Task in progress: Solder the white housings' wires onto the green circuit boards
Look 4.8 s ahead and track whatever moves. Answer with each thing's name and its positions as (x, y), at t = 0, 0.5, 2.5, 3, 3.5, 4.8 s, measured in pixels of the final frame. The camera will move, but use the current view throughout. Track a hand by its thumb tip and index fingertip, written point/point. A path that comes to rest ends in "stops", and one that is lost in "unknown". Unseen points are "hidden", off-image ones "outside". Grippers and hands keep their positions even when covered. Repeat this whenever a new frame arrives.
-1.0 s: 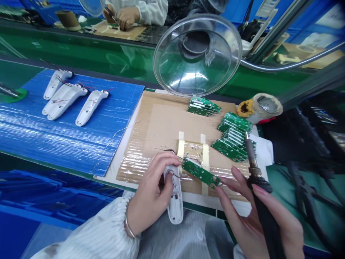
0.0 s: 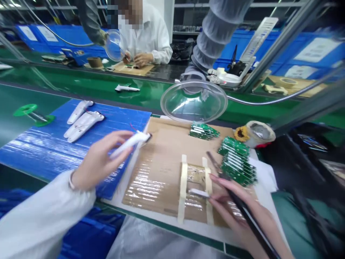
black soldering iron: (245, 203) (224, 209) hidden hidden (244, 209) (233, 207)
white housing with wires: (130, 144) (163, 208) (166, 211) (166, 212) (165, 203) (159, 163)
left hand: (131, 150)/(132, 147) (166, 163)/(169, 165) (186, 179)/(184, 184) (185, 180)/(184, 184) (169, 181)/(178, 176) (180, 181)/(180, 184)

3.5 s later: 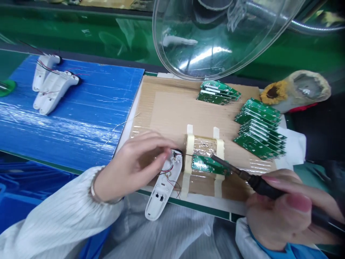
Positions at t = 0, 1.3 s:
black soldering iron: (275, 193) (261, 192)
white housing with wires: (164, 185) (155, 136)
left hand: (169, 157)/(182, 152) (183, 156)/(183, 159)
right hand: (283, 188)/(266, 176) (255, 179)/(241, 171)

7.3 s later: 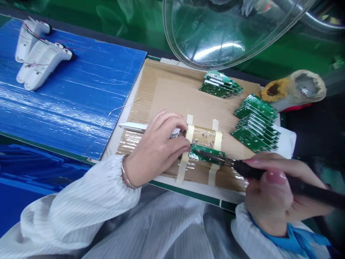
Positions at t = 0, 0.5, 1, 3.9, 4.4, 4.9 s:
black soldering iron: hidden (252, 178) (240, 191) hidden hidden (299, 213)
white housing with wires: (154, 130) (154, 129) (156, 131) (192, 191) (194, 192) (194, 193)
green circuit board: (207, 155) (207, 155) (205, 154) (214, 157) stops
left hand: (188, 146)/(188, 147) (184, 143)/(186, 148) (165, 148)/(172, 145) (202, 163)/(204, 164) (201, 159)/(202, 163) (201, 160)/(201, 163)

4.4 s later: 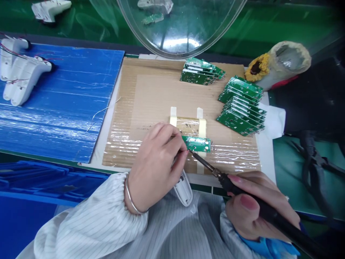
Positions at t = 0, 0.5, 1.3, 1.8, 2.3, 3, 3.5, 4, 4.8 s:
black soldering iron: hidden (280, 189) (266, 193) (281, 185) (294, 178) (327, 128) (263, 137) (220, 142) (226, 152)
white housing with wires: (180, 181) (180, 182) (179, 184) (182, 189) (182, 189) (133, 136) outside stops
white housing with wires: (28, 81) (28, 81) (28, 81) (28, 81) (28, 81) (28, 81) (25, 76) (140, 140) (156, 171)
green circuit board: (195, 145) (195, 145) (195, 145) (195, 145) (195, 145) (169, 128) hidden hidden outside
left hand: (184, 149)/(187, 152) (185, 149)/(186, 153) (185, 151)/(188, 156) (188, 149)/(186, 154) (187, 151)/(185, 155) (133, 115)/(148, 100) (35, 53)/(17, 36) (133, 145)/(136, 142) (180, 130)/(183, 133)

